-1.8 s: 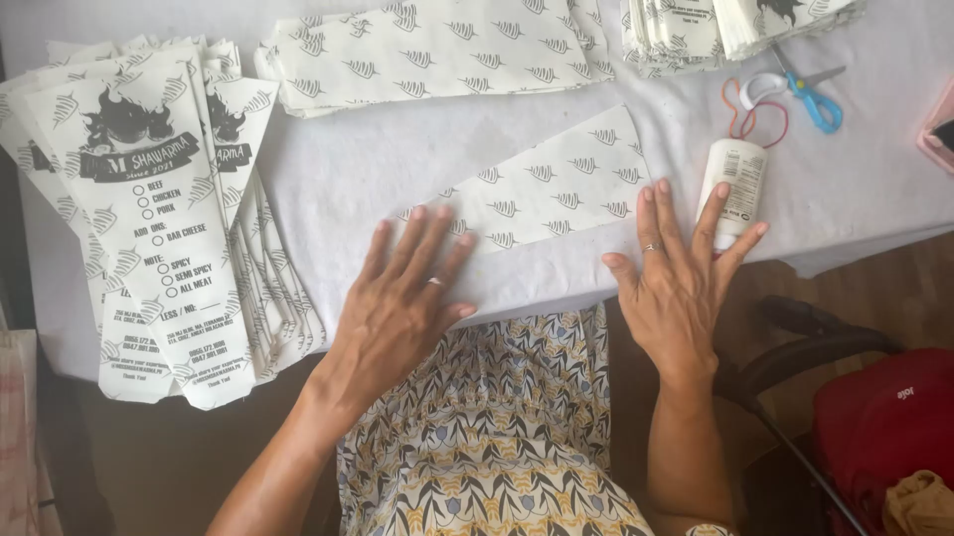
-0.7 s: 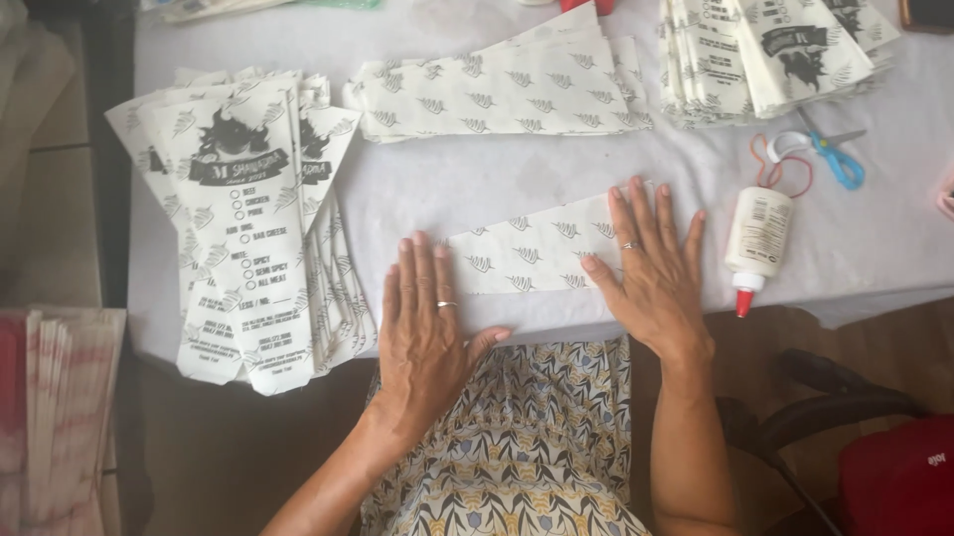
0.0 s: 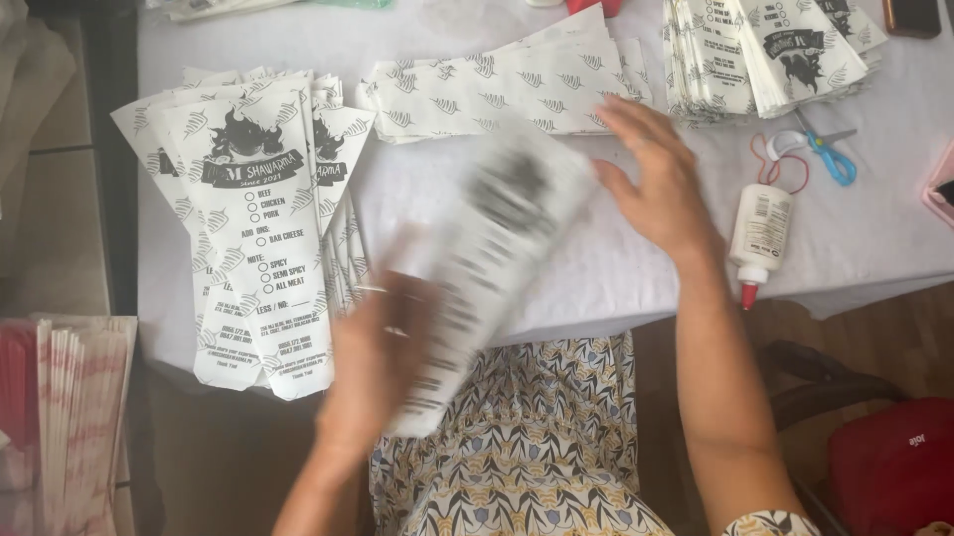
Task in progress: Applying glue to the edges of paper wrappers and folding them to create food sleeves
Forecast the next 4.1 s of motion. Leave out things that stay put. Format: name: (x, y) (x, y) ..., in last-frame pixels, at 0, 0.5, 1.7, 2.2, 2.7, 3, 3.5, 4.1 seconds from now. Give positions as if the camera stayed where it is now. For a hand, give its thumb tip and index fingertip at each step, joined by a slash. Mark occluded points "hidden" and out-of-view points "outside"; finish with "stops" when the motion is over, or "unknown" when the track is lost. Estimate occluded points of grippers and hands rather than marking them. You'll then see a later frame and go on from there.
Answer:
white glue bottle with red tip: (760, 234) (760, 234) (705, 260) (820, 265) (703, 255) (584, 261) (783, 233) (761, 239)
printed paper shawarma wrapper: (484, 268) (283, 238) (292, 238) stops
printed paper shawarma wrapper: (504, 86) (566, 216) (574, 223) (573, 229) (574, 230) (568, 221) (570, 234) (571, 235)
left hand: (435, 305)/(408, 238) (310, 250)/(292, 207) (510, 229)/(505, 239) (509, 233)/(501, 237) (514, 224)/(498, 234) (506, 219)/(505, 215) (524, 276)/(530, 269) (534, 279)/(537, 279)
right hand: (596, 160)/(598, 106) (620, 220)/(594, 202) (697, 267)/(737, 256) (815, 261)/(853, 255) (696, 262)/(733, 241) (570, 271)/(612, 244) (794, 228)/(805, 213) (651, 260)/(646, 260)

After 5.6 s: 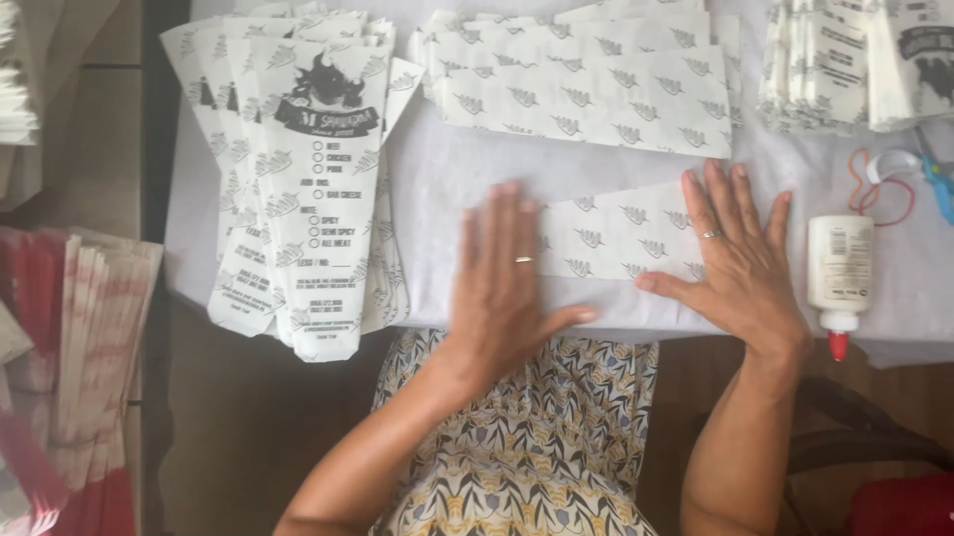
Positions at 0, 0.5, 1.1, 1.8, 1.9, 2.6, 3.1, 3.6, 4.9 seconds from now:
white glue bottle with red tip: (841, 271) (841, 271) (841, 271) (921, 297) (880, 306) (879, 299) (840, 287) (607, 261) (864, 261)
printed paper shawarma wrapper: (604, 238) (613, 269) (297, 180) (312, 187) stops
printed paper shawarma wrapper: (589, 100) (589, 100) (589, 100) (621, 221) (621, 217) (616, 224) (618, 224) (625, 204) (613, 228)
left hand: (604, 315)/(533, 202) (563, 317)/(633, 274) (279, 208)/(231, 175) (556, 254)/(571, 239) (545, 244)/(568, 236) (548, 213)/(541, 222) (541, 211)/(541, 223) (545, 201)/(545, 195) (530, 272)/(538, 273)
right hand: (642, 281)/(690, 173) (667, 223)/(665, 194) (679, 336)/(671, 281) (912, 307)/(946, 272) (861, 321)/(910, 294) (854, 294)/(931, 290) (820, 284)/(874, 283) (585, 273)/(636, 244) (712, 271)/(704, 271)

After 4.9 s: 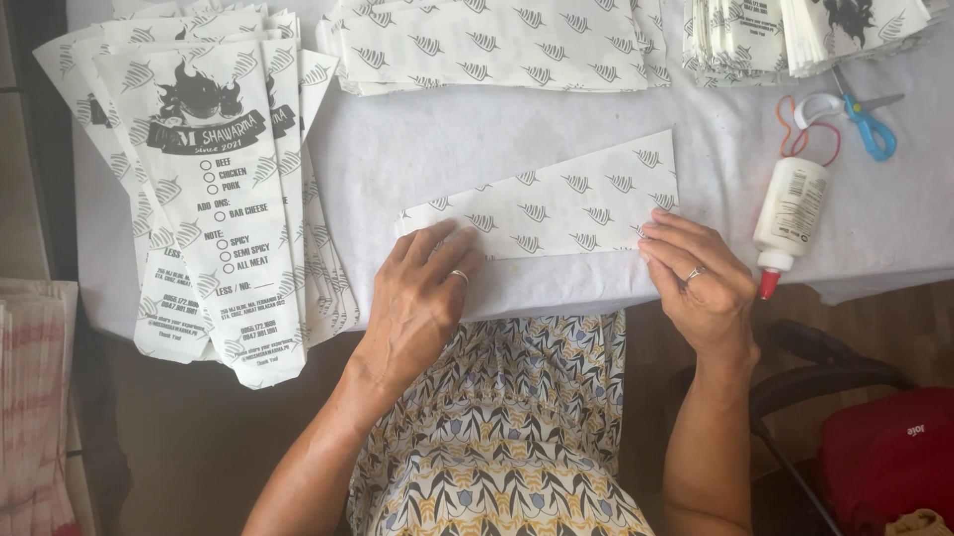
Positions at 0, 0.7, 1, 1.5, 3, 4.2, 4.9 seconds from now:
white glue bottle with red tip: (790, 213) (790, 213) (790, 213) (790, 213) (790, 213) (790, 213) (867, 250)
printed paper shawarma wrapper: (549, 208) (548, 208) (546, 208) (541, 205) (545, 204) (250, 190) (250, 190)
printed paper shawarma wrapper: (495, 48) (495, 48) (495, 48) (495, 48) (495, 48) (556, 212) (563, 208)
left hand: (466, 264)/(475, 264) (484, 287)/(514, 246) (512, 294)/(524, 256) (590, 238)/(549, 200) (548, 300)/(522, 210) (523, 267)/(524, 226) (495, 248)/(520, 229)
right hand: (646, 239)/(638, 241) (620, 262)/(618, 232) (597, 254)/(603, 237) (569, 248)/(580, 157) (639, 292)/(684, 197) (657, 253)/(654, 233) (845, 260)/(892, 216)

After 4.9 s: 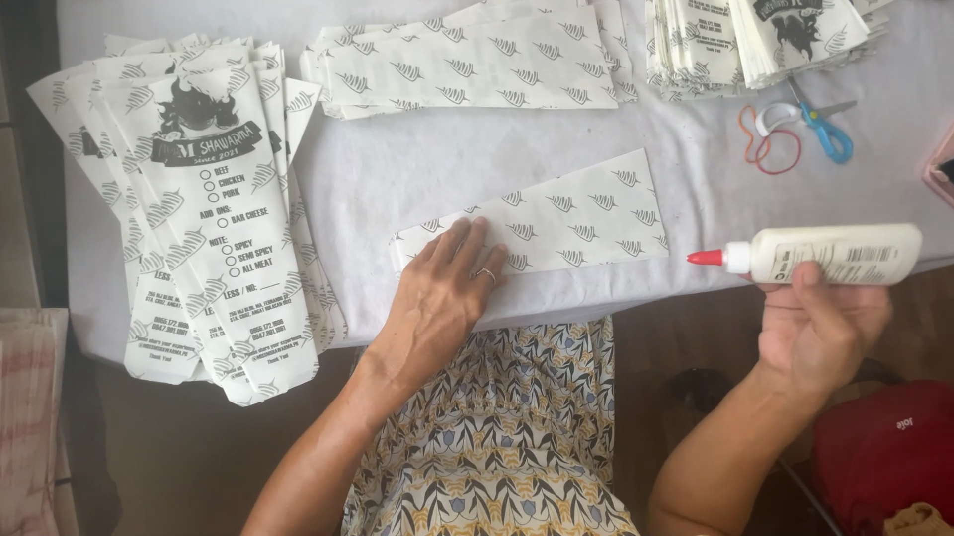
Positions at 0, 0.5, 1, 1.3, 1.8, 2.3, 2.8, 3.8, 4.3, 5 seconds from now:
white glue bottle with red tip: (823, 255) (804, 277) (771, 223) stops
printed paper shawarma wrapper: (540, 223) (541, 224) (560, 279) (566, 307) (544, 322) (548, 325) (559, 250) (506, 228) stops
left hand: (473, 266)/(495, 247) (509, 270)/(514, 247) (511, 312)/(508, 311) (515, 357)/(518, 332) (496, 339)/(506, 305) (496, 334)/(510, 297) (453, 263)/(494, 251) (455, 277)/(472, 263) (519, 323)/(520, 259) (515, 331)/(523, 259)
right hand: (805, 265)/(846, 221) (790, 281)/(826, 259) (792, 250)/(778, 201) (661, 287)/(667, 210) (633, 285)/(636, 271) (634, 288)/(633, 265) (670, 266)/(663, 264) (597, 268)/(590, 266) (584, 269)/(587, 226) (645, 200)/(674, 160)

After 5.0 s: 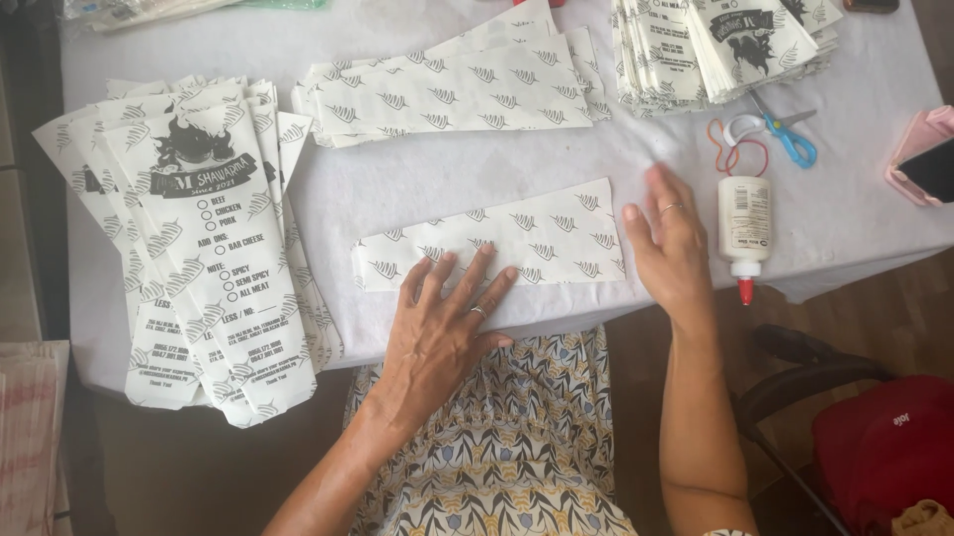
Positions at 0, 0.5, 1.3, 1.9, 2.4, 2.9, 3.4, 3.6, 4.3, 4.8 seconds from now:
left hand: (509, 341)/(513, 270) (513, 343)/(513, 271) (503, 262)/(505, 243) (392, 277)/(357, 237) (382, 284)/(351, 244) (525, 277)/(509, 218) (479, 285)/(416, 212) (484, 293)/(416, 215) (494, 297)/(477, 223) (495, 289)/(485, 258)
right hand: (626, 209)/(651, 171) (532, 271)/(522, 205) (588, 229)/(620, 166) (589, 236)/(617, 167) (548, 263)/(564, 191) (550, 263)/(563, 189) (514, 276)/(544, 186) (482, 319)/(475, 217) (613, 301)/(646, 237) (724, 236)/(746, 221)

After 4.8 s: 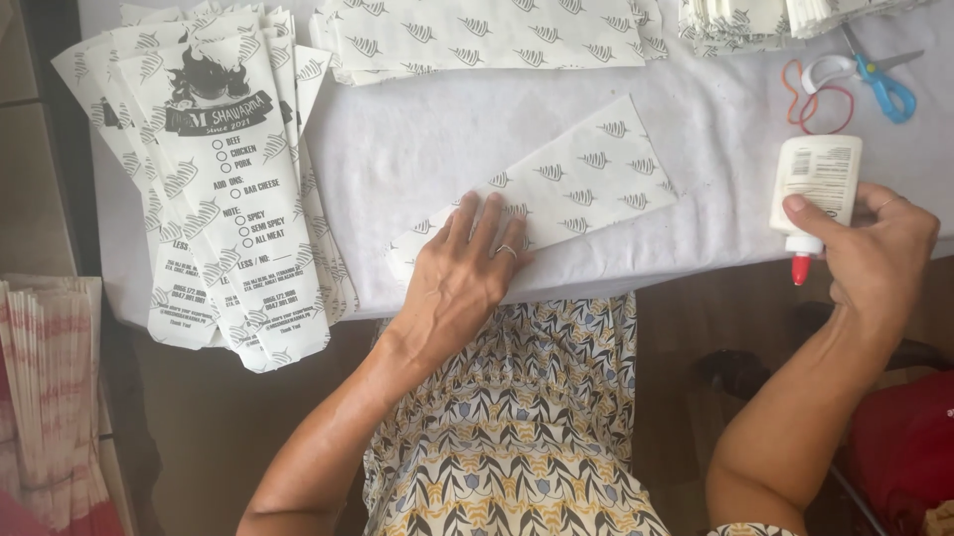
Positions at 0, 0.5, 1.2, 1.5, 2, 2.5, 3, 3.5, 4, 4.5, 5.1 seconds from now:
white glue bottle with red tip: (814, 191) (852, 206) (781, 179) (801, 178) (810, 180) (767, 185) (554, 232) (705, 174) (742, 161) stops
left hand: (523, 249)/(514, 215) (483, 196)/(499, 214) (494, 186)/(477, 199) (495, 182)/(480, 199) (485, 173)/(473, 195) (489, 176)/(473, 202) (484, 168)/(484, 154) (515, 203)/(488, 203) (532, 269)/(538, 219) (535, 286)/(537, 209) (534, 292)/(533, 213)
right hand: (788, 202)/(816, 186) (846, 211)/(901, 181) (770, 183)/(819, 184) (791, 183)/(835, 179) (806, 184)/(855, 160) (762, 187)/(802, 171) (555, 243)/(599, 212) (723, 168)/(743, 139) (561, 281)/(568, 204) (580, 274)/(609, 186) (549, 284)/(525, 194)

